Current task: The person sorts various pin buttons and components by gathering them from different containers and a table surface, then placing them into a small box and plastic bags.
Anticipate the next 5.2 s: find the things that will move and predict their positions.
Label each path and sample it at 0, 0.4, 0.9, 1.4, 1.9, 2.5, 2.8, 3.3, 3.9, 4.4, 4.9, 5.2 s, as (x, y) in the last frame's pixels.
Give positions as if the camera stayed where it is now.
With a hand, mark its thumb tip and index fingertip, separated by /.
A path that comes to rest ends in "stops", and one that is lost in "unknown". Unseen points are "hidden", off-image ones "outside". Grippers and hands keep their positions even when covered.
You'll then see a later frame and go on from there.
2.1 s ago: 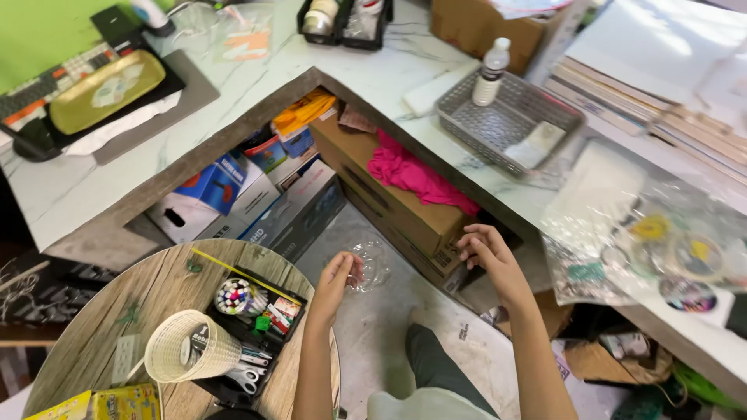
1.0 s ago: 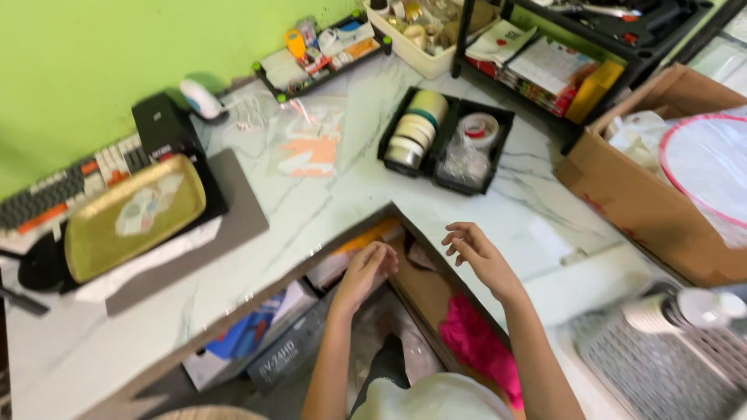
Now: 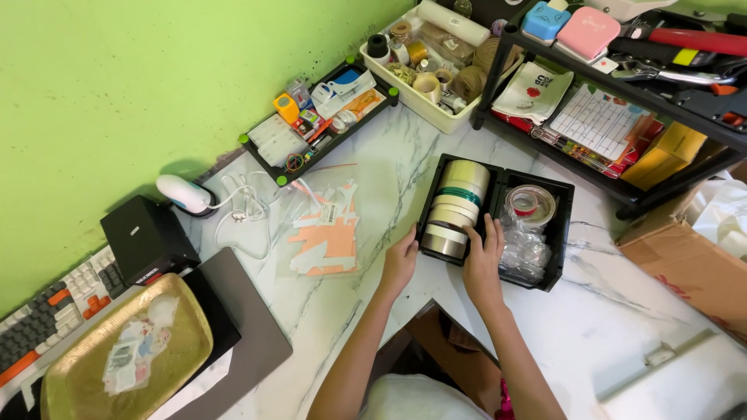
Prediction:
black double bin with tape rolls: (495, 222) (506, 218) (518, 214) stops
zip bag of orange and white paper strips: (320, 226) (320, 226) (320, 226) (320, 226) (345, 252) (334, 262) (327, 256) (328, 270) outside outside outside outside
left hand: (416, 243)/(415, 224) (427, 230)/(423, 208) (393, 258)/(386, 241) (379, 305)/(374, 291) (324, 271)/(310, 255) (302, 268)/(301, 248) (300, 265)/(296, 247) (300, 289)/(291, 272) outside outside outside outside
right hand: (478, 256)/(466, 228) (478, 250)/(475, 221) (453, 280)/(446, 249) (387, 298)/(375, 277) (354, 233)/(356, 206) (375, 224)/(371, 220) (376, 236)/(373, 231) (372, 245)/(369, 246) (340, 376)/(341, 381) outside outside outside

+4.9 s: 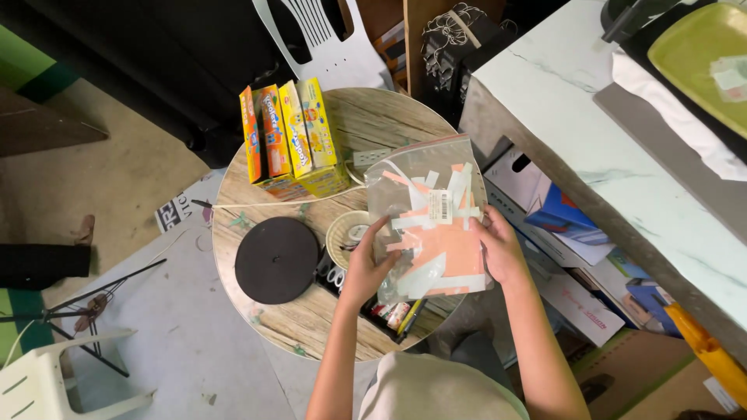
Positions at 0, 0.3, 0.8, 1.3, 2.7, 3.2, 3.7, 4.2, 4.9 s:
zip bag of orange and white paper strips: (430, 224) (411, 202) (426, 198) stops
round cream plastic basket: (350, 238) (350, 238) (359, 254) (366, 246) (410, 250) stops
left hand: (400, 253)/(388, 215) (375, 229)/(364, 202) (351, 245)/(345, 227) (345, 262)/(340, 249) (376, 261)/(381, 248) (408, 346)/(419, 335) outside outside outside
right hand: (472, 221)/(469, 207) (453, 227)/(458, 202) (437, 226)/(445, 207) (384, 260)/(393, 251) (435, 247)/(469, 228) (421, 366)/(459, 344) outside outside outside

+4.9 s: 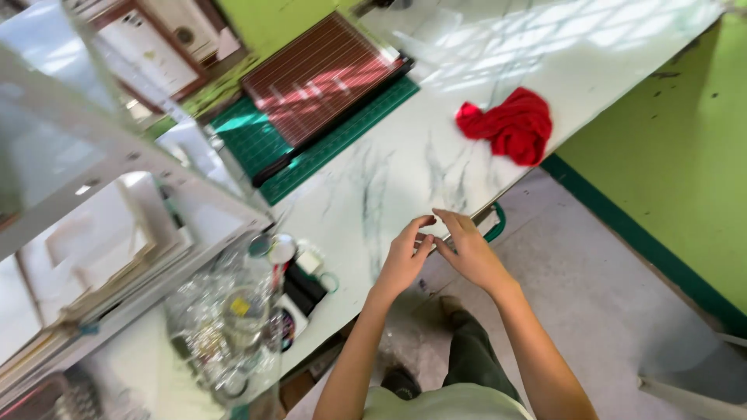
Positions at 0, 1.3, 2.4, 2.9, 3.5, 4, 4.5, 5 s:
red cloth: (511, 125) outside outside outside outside outside outside outside
left hand: (433, 237)/(433, 217) outside outside outside outside outside outside outside
right hand: (436, 242)/(435, 210) outside/(325, 390) outside outside outside outside outside outside

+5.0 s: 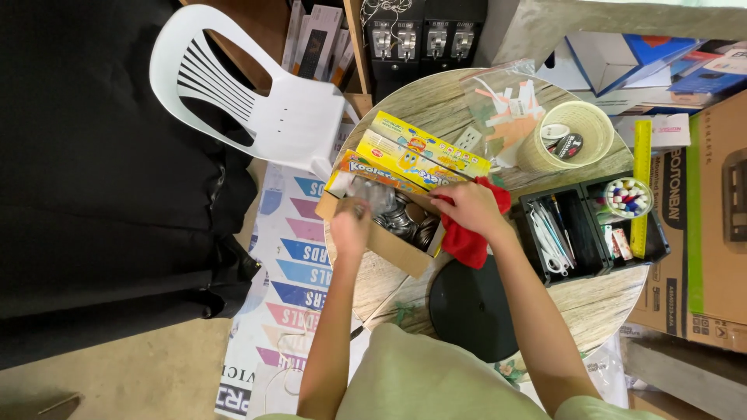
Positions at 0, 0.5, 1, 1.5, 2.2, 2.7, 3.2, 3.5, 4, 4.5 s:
red cloth: (473, 231) (473, 221) (509, 261) stops
clear zip bag of round button parts: (369, 195) (368, 207) (378, 209) (419, 191) (509, 258) (641, 300) (627, 282) (529, 255) (428, 211) (395, 200)
left hand: (367, 206)/(363, 205) (356, 205)/(342, 207) (370, 217)/(360, 204) (366, 218)/(370, 196) (500, 273)/(486, 245) (623, 304)/(617, 278) (592, 291)/(581, 264) (496, 246)/(491, 228) (408, 252)/(395, 244) (385, 236)/(361, 209)
right hand: (433, 203)/(434, 197) (463, 222)/(466, 214) (384, 218)/(386, 204) (452, 176)/(442, 163) (539, 238)/(514, 226) (668, 283)/(632, 267) (654, 279)/(644, 257) (554, 257)/(551, 237) (444, 205)/(444, 191) (401, 199)/(408, 184)

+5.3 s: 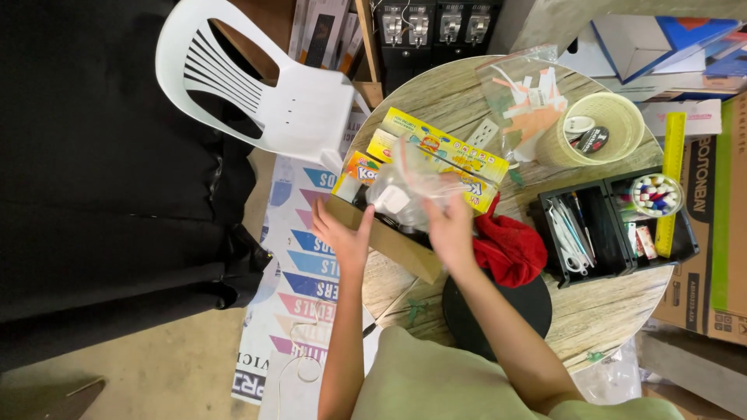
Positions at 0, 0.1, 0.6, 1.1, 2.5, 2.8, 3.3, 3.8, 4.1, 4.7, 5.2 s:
orange Koolers box of metal button shells: (391, 219) (394, 213) (388, 213) (366, 220) (616, 301) (708, 368) outside outside outside outside outside
clear zip bag of round button parts: (409, 190) (436, 183) (510, 205) (475, 215) (470, 275) (470, 275) hidden hidden hidden hidden hidden
left hand: (373, 210)/(319, 199) (388, 214)/(319, 212) (383, 231)/(370, 229) (354, 244)/(345, 234) (595, 312)/(585, 281) (694, 372)/(688, 334) outside outside outside outside outside
right hand: (422, 202)/(432, 182) (448, 198)/(459, 177) (521, 208)/(528, 201) (478, 217)/(486, 208) (734, 404)/outside outside outside outside outside outside outside

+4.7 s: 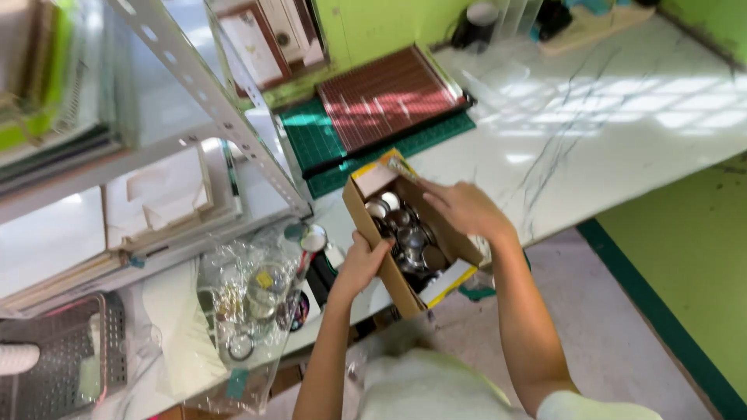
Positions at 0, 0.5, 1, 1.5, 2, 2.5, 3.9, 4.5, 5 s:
orange Koolers box of metal button shells: (409, 233) (398, 238) (414, 211) (437, 203) stops
shiny white round pin button: (314, 238) (314, 238) (314, 238) (314, 238) (323, 240) (330, 233) hidden hidden hidden
dark green round pin button: (294, 231) (294, 231) (294, 231) (294, 231) (294, 231) (308, 227) (362, 240) hidden hidden
crinkled clear plastic bag: (247, 309) (247, 309) (247, 309) (247, 309) (247, 309) (247, 309) (247, 309) (242, 304) (99, 360)
left hand: (391, 240)/(369, 239) (391, 253)/(363, 212) (424, 261)/(419, 238) (316, 275)/(306, 249) (276, 280)/(271, 260) (316, 241)/(308, 225) (372, 241)/(362, 221) (285, 316)/(256, 293) outside/(45, 419)
right hand: (429, 198)/(420, 181) (414, 252)/(410, 206) (449, 212)/(427, 189) (328, 269)/(316, 254) (322, 259)/(324, 220) (327, 255)/(323, 218) (414, 228)/(415, 190) (313, 301)/(300, 289) (195, 375)/(177, 332)

